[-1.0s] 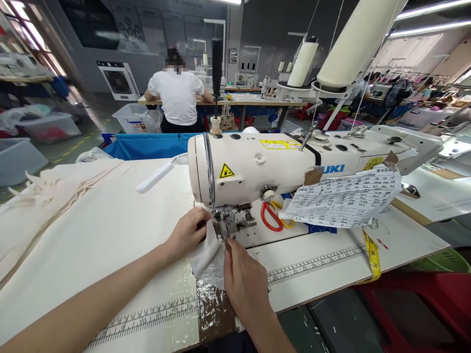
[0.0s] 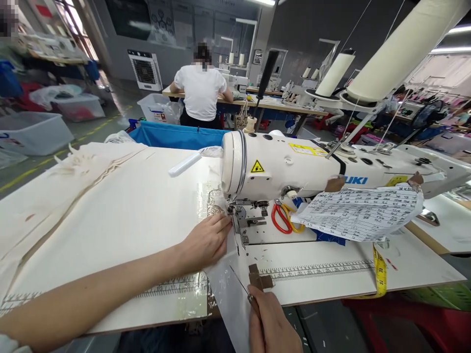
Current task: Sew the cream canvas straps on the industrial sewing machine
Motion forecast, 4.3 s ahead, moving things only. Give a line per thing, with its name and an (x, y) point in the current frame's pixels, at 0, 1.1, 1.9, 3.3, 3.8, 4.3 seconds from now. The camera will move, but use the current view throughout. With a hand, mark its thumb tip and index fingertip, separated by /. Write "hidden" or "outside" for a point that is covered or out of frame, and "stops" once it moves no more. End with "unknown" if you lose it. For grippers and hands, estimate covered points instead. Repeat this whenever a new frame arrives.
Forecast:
wooden-handled awl: hidden (246, 280) (237, 257) (268, 275) (271, 275) (242, 269)
short white fabric piece: (229, 289) (232, 283) (227, 256) (218, 215) (218, 209) (216, 200)
left hand: (228, 237)/(235, 225) (228, 249)/(236, 233) (225, 235)/(232, 222) (229, 252)/(235, 234) (230, 252)/(235, 232) (228, 238)/(231, 225)

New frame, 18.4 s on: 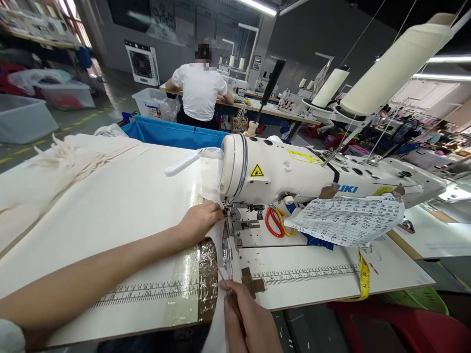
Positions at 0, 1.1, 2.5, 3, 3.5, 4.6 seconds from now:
wooden-handled awl: (231, 295) (232, 240) hidden hidden (249, 297) (240, 258)
long white fabric piece: (219, 257) (220, 233) (224, 262) (234, 274) (227, 299) (221, 279)
left hand: (217, 217)/(220, 220) (222, 215)/(220, 217) (210, 240)/(225, 229) (206, 232)/(226, 226) (214, 226)/(225, 226) (214, 228)/(226, 226)
right hand: (234, 294)/(221, 278) (235, 246)/(230, 236) unknown

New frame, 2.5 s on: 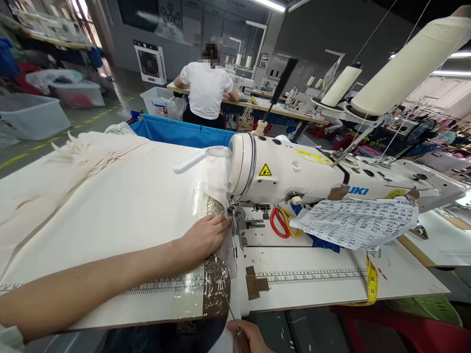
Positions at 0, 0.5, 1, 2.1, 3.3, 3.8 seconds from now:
wooden-handled awl: hidden hidden (253, 295) (245, 257) hidden (242, 249)
long white fabric piece: (229, 260) (239, 272) (231, 296) (226, 277) (219, 286) (222, 254)
left hand: (215, 237)/(230, 228) (212, 230)/(231, 224) (220, 224)/(230, 225) (220, 226)/(231, 224) (232, 228)/(228, 226) (225, 215)/(225, 220)

